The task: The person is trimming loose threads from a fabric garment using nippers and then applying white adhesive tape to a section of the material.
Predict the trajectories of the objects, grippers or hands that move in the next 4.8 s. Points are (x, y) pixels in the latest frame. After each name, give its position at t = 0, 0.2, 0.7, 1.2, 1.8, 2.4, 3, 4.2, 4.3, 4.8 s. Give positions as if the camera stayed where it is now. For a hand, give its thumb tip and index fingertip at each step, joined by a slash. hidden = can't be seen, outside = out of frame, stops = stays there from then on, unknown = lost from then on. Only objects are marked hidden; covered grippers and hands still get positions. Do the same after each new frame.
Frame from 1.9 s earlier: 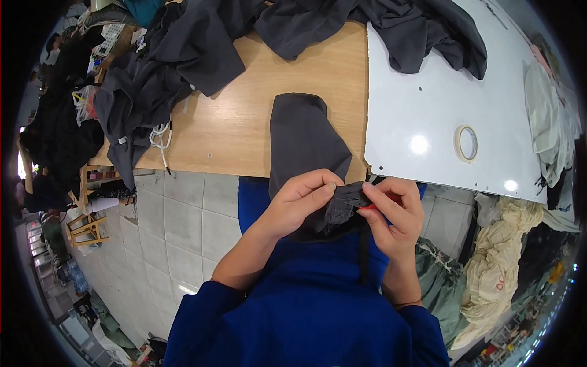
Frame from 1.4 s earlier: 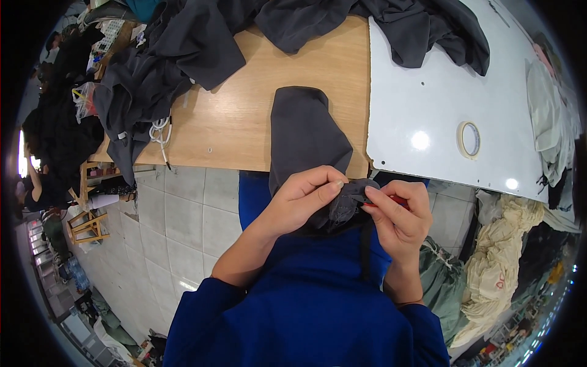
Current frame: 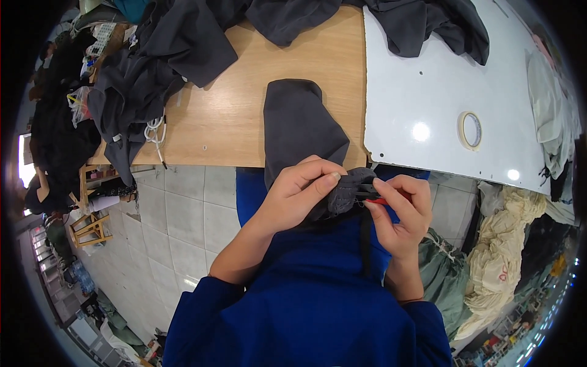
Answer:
red-handled thread nippers: (378, 198) (373, 206) (380, 201) (381, 179) (378, 185) (381, 179) (373, 193) (379, 201) (379, 201) (376, 206)
right hand: (368, 202)/(376, 182) (360, 210)/(369, 190) (369, 207)/(380, 182) (370, 184)/(379, 161) (371, 192)/(377, 171) (370, 186)/(380, 163) (365, 199)/(372, 177) (371, 206)/(374, 187) (371, 208)/(374, 187) (370, 212)/(371, 191)

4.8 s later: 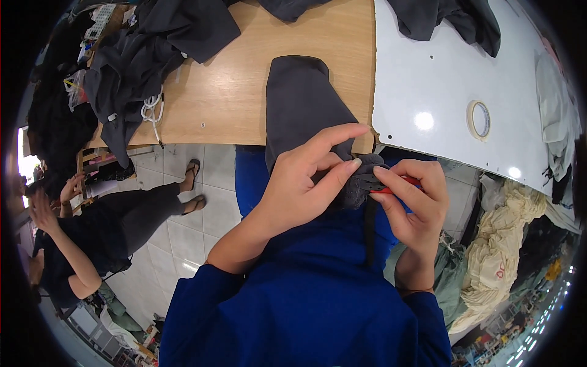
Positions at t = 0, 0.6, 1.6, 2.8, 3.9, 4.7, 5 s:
dark gray garment with elastic waistband: (312, 123) (309, 121) (323, 127) (325, 132) (328, 139) (328, 133) (328, 134)
red-handled thread nippers: (385, 189) (393, 183) (404, 174) (397, 188) (393, 204) (375, 192) (376, 192)
left hand: (350, 165)/(360, 127) (348, 163)/(355, 128) (335, 166)/(309, 88) (338, 172)/(324, 95) (330, 182)/(337, 105) (333, 178)/(319, 88) (335, 180)/(319, 88)
right hand: (378, 195)/(382, 172) (375, 197)/(392, 164) (389, 187)/(396, 160) (362, 212)/(382, 152) (368, 229)/(367, 196) (373, 200)/(372, 170) (372, 201)/(368, 175)

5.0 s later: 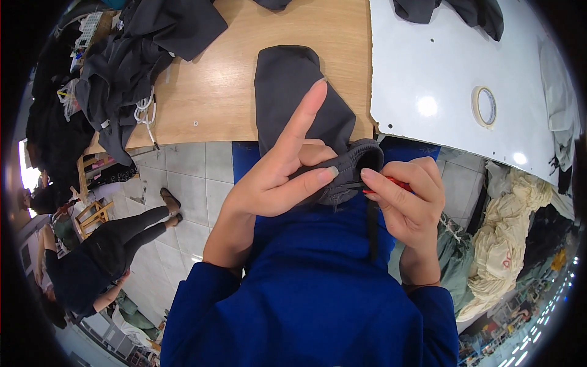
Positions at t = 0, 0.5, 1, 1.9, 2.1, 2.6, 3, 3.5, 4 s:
dark gray garment with elastic waistband: (319, 128) (325, 133) (321, 132) (326, 133) (324, 133) (304, 121) (322, 121) (320, 127) (321, 127)
red-handled thread nippers: (374, 188) (362, 242) (388, 198) (382, 194) (378, 195) (380, 198) (382, 246) (385, 188) (382, 190)
left hand: (329, 178)/(307, 79) (334, 173)/(327, 88) (329, 179)/(317, 86) (335, 176)/(331, 88) (334, 176)/(330, 88) (345, 171)/(337, 96) (335, 158)/(301, 81) (334, 168)/(308, 80) (335, 165)/(309, 79)
right hand: (371, 197)/(365, 172) (338, 213)/(337, 197) (367, 215)/(381, 179) (372, 204)/(382, 177) (370, 204)/(379, 180) (355, 194)/(372, 183) (358, 247)/(368, 231) (378, 201)/(388, 170) (378, 202)/(384, 175)

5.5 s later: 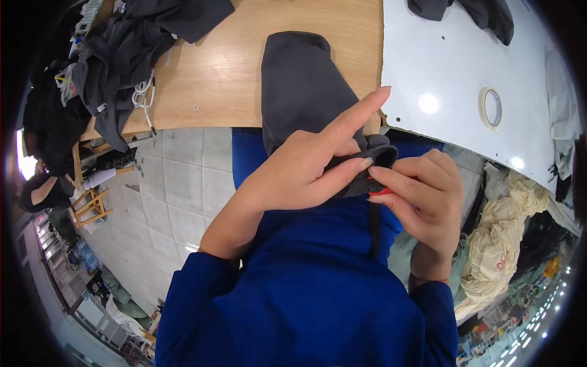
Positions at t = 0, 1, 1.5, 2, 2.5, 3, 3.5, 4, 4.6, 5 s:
dark gray garment with elastic waistband: (314, 110) (314, 112) (306, 100) (328, 108) (334, 108) (332, 109) (327, 110) (325, 111) (332, 106) (334, 113)
red-handled thread nippers: (382, 190) (380, 189) (378, 206) (402, 167) (433, 150) (428, 158) (433, 145) (448, 145) (462, 153) (429, 169)
left hand: (355, 164)/(371, 89) (358, 162)/(369, 90) (353, 149)/(350, 81) (345, 155)/(317, 70) (348, 159)/(327, 73) (347, 156)/(326, 73) (345, 158)/(327, 74) (318, 180)/(340, 126) (316, 128)/(315, 110) (340, 128)/(336, 118)
right hand: (379, 200)/(380, 173) (381, 199)/(381, 173) (351, 190)/(357, 163) (378, 138)/(384, 129) (402, 132)/(398, 126) (398, 138)/(398, 128) (404, 138)/(399, 128) (416, 137)/(408, 138) (440, 136)/(431, 140) (414, 136)/(421, 107)

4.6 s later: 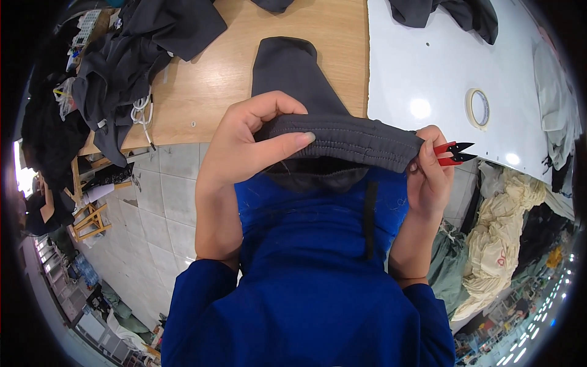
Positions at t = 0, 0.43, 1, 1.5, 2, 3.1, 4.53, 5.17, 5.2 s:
dark gray garment with elastic waistband: (321, 119) (324, 126) (325, 124) (317, 116) (309, 117) (311, 111) (314, 114) (309, 118) (309, 120)
red-handled thread nippers: (448, 154) (416, 172) (394, 234) (398, 202) (379, 164) (337, 146) (340, 149) (430, 135) (428, 138)
left hand: (307, 141)/(305, 124) (329, 139)/(325, 130) (322, 139)/(320, 117) (318, 139)/(321, 98) (252, 85)/(259, 61) (282, 116)/(280, 80) (284, 124)/(285, 78) (256, 108)/(252, 80) (253, 110)/(248, 84)
right hand: (425, 140)/(417, 145) (400, 143)/(405, 114) (357, 216)/(352, 197) (352, 208)/(372, 203) (357, 159)/(347, 146) (333, 151)/(333, 138) (337, 153)/(332, 146) (414, 120)/(405, 119) (415, 124)/(406, 123)

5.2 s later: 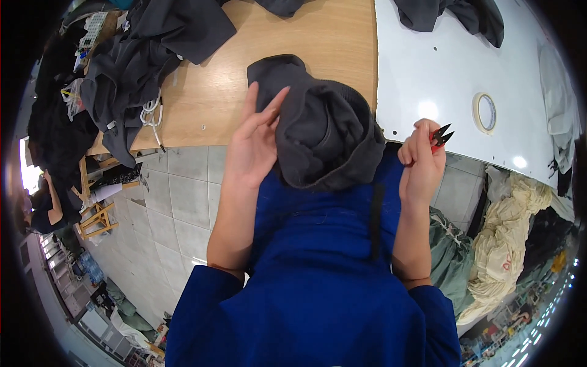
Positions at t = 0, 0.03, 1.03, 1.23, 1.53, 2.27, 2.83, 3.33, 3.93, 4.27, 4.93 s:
dark gray garment with elastic waistband: (319, 123) (319, 125) (316, 134) (315, 134) (311, 135) (247, 106) (346, 91) (336, 90) (333, 95) (316, 106) (318, 92)
red-handled thread nippers: (437, 141) (436, 144) (438, 151) (401, 158) (391, 146) (359, 121) (422, 121) (447, 119) (411, 149) (381, 134) (360, 132)
left hand: (268, 113)/(263, 85) (265, 115)/(260, 88) (268, 147)/(282, 147) (274, 163)/(286, 163) (246, 155)/(271, 143) (137, 119)/(158, 63) (228, 94)/(263, 64) (229, 94)/(254, 61) (252, 102)/(290, 65) (224, 100)/(252, 78) (292, 110)/(296, 93)
right hand: (423, 126)/(414, 125) (423, 130)/(414, 129) (425, 133)/(415, 145) (379, 142)/(390, 160) (379, 142)/(385, 138) (330, 129)/(333, 109) (445, 100)/(427, 82) (429, 110)/(416, 93) (375, 147)/(392, 99) (362, 134)/(367, 110) (333, 121)/(333, 110)

